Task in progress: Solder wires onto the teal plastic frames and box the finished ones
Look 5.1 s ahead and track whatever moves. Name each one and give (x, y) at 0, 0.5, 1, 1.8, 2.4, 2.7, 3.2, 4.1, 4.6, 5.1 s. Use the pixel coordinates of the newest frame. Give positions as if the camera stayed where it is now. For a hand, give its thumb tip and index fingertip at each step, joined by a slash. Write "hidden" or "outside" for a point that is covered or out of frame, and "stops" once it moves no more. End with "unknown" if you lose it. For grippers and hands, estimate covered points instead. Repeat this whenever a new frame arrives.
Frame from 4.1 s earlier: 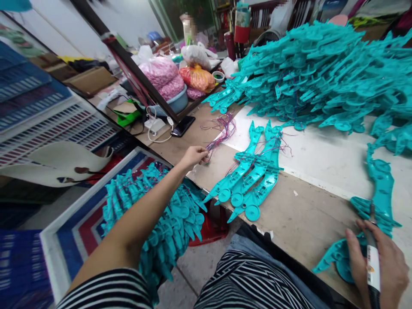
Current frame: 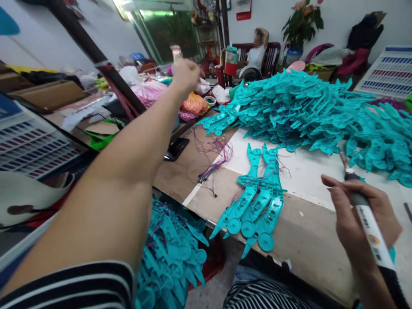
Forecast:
white-handled soldering iron: hidden hidden outside outside outside (405, 289) outside outside outside outside
teal plastic frame: (356, 182) (356, 182) (356, 182) (356, 182) (356, 182) (390, 237) (385, 237) (356, 223) (348, 221) (348, 221)
thin red and blue wire harness: (200, 99) (214, 93) (384, 100) outside (391, 276) (369, 253) (366, 253) (398, 236) (400, 237) (384, 221)
left hand: (199, 74)/(201, 77) (209, 87)/(212, 87) (337, 107)/(359, 117) (395, 274)/(374, 260) (386, 269)/(358, 263) (381, 259)/(356, 254) (330, 233)/(316, 230) (364, 249)/(368, 255) (364, 242)/(358, 243) (349, 233)/(347, 233)

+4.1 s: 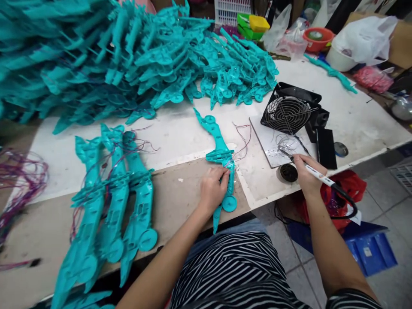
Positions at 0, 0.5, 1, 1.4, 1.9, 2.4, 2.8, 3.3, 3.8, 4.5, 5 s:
white-handled soldering iron: (313, 172) (314, 170) (306, 188) (273, 203) (269, 203) (268, 203) (267, 204) (269, 199) (249, 175) (259, 195) (273, 211)
thin red and blue wire harness: (242, 148) (240, 148) (228, 143) stops
left hand: (229, 173)/(233, 175) (222, 170)/(224, 172) (212, 171)/(214, 171) (224, 176)/(224, 178) (225, 175)/(225, 177) (226, 174)/(225, 177) (226, 174)/(226, 177) (226, 175)/(226, 177) (226, 175)/(225, 176) (226, 185)/(229, 186) (225, 185)/(226, 187)
right hand: (296, 155)/(291, 156) (296, 156)/(291, 157) (282, 171)/(277, 170) (256, 191)/(250, 187) (251, 192)/(245, 188) (251, 192)/(245, 188) (251, 192)/(245, 189) (256, 191)/(250, 184) (233, 167)/(232, 155) (247, 192)/(241, 175) (257, 202)/(249, 194)

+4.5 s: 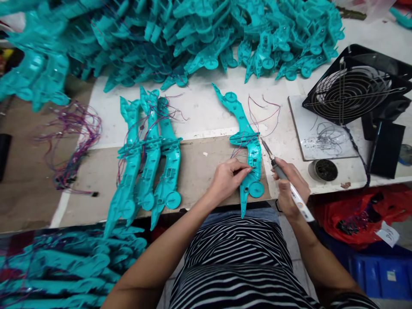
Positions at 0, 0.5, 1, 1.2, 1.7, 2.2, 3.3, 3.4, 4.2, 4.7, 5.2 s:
white-handled soldering iron: (291, 187) (303, 207) (298, 209) (297, 210) (300, 211) (301, 206) (272, 176) (282, 186) (197, 170) (203, 166) outside
teal plastic frame: (132, 150) (132, 150) (132, 150) (132, 150) (132, 150) (132, 150) (132, 150) (132, 150) (156, 149) (178, 141) (49, 183)
teal plastic frame: (153, 143) (153, 143) (153, 143) (153, 143) (153, 143) (153, 143) (153, 143) (153, 143) (165, 148) (181, 141) (27, 196)
teal plastic frame: (171, 143) (171, 143) (171, 143) (171, 143) (171, 143) (171, 143) (171, 143) (171, 143) (175, 144) (186, 138) (37, 189)
teal plastic frame: (245, 138) (245, 138) (245, 138) (245, 138) (245, 138) (245, 138) (240, 139) (228, 141) (167, 143) (173, 138) outside
thin red and blue wire harness: (260, 124) (261, 125) (262, 125) (261, 125) (262, 125) (262, 125) (260, 123) (249, 125) hidden hidden hidden
left hand: (250, 168)/(253, 170) (248, 168)/(249, 170) (248, 168)/(248, 171) (248, 168)/(248, 171) (248, 168)/(247, 171) (248, 168)/(248, 172) (254, 158)/(241, 144) (235, 164)/(226, 145) (145, 164)/(132, 147) (174, 151)/(164, 140) outside
right hand: (278, 180)/(272, 160) (283, 193)/(278, 183) (279, 192)/(270, 186) (278, 193)/(270, 186) (281, 194)/(272, 187) (283, 192)/(278, 182) (257, 165)/(263, 154) (262, 168)/(272, 158) (178, 168)/(187, 151) (183, 164)/(195, 147) outside

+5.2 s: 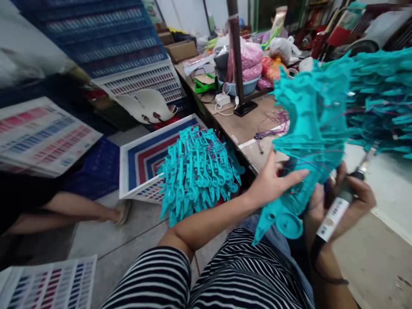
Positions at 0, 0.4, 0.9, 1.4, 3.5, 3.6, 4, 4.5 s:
white-handled soldering iron: (338, 209) (211, 156) (209, 154) (355, 200) hidden hidden outside outside
teal plastic frame: (309, 153) (195, 148) (196, 152) hidden hidden hidden hidden hidden
teal plastic frame: (313, 154) (195, 149) (196, 152) hidden hidden hidden hidden hidden
teal plastic frame: (317, 155) (196, 149) (197, 152) hidden hidden hidden hidden hidden
teal plastic frame: (309, 148) (189, 144) (191, 146) hidden hidden hidden hidden hidden
teal plastic frame: hidden hidden hidden hidden outside outside (325, 182) (330, 182)
teal plastic frame: hidden hidden hidden hidden hidden outside (409, 219) (405, 225)
teal plastic frame: hidden hidden hidden hidden hidden outside (392, 223) (405, 235)
left hand: (313, 173)/(297, 150) (198, 146)/(194, 148) (192, 149)/(189, 142) (195, 132)/(192, 114) outside outside/(386, 205) (301, 214)/(288, 209) (394, 250)/(379, 237)
right hand: (318, 187)/(345, 180) (204, 153)/(208, 141) (202, 152)/(204, 142) (337, 176)/(341, 169) unknown

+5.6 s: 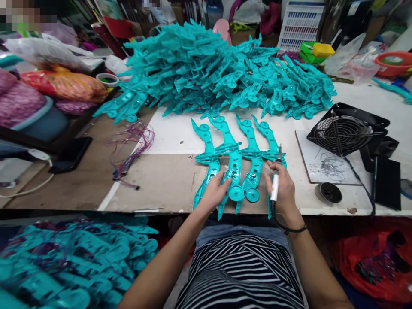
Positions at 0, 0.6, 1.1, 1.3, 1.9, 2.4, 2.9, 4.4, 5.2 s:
white-handled soldering iron: (276, 182) (262, 185) (254, 184) (256, 185) (257, 183) (272, 174) (243, 149) (217, 167) (322, 186)
teal plastic frame: (230, 149) (236, 157) stops
thin red and blue wire harness: hidden hidden hidden hidden (178, 88) (164, 54) (184, 146) (194, 161) (200, 144)
left hand: (234, 177)/(235, 175) (232, 183)/(229, 169) (241, 188)/(230, 168) (209, 153)/(205, 142) (176, 87)/(179, 88) (162, 56)/(168, 55) (147, 124)/(170, 141) (201, 180)/(204, 179) (197, 167)/(193, 171)
right hand: (265, 173)/(267, 164) (256, 181)/(254, 172) (242, 182)/(246, 172) (243, 184)/(248, 172) (245, 186)/(251, 174) (257, 163)/(264, 157) (214, 155)/(227, 141) (200, 170)/(204, 162) (304, 165)/(299, 159)

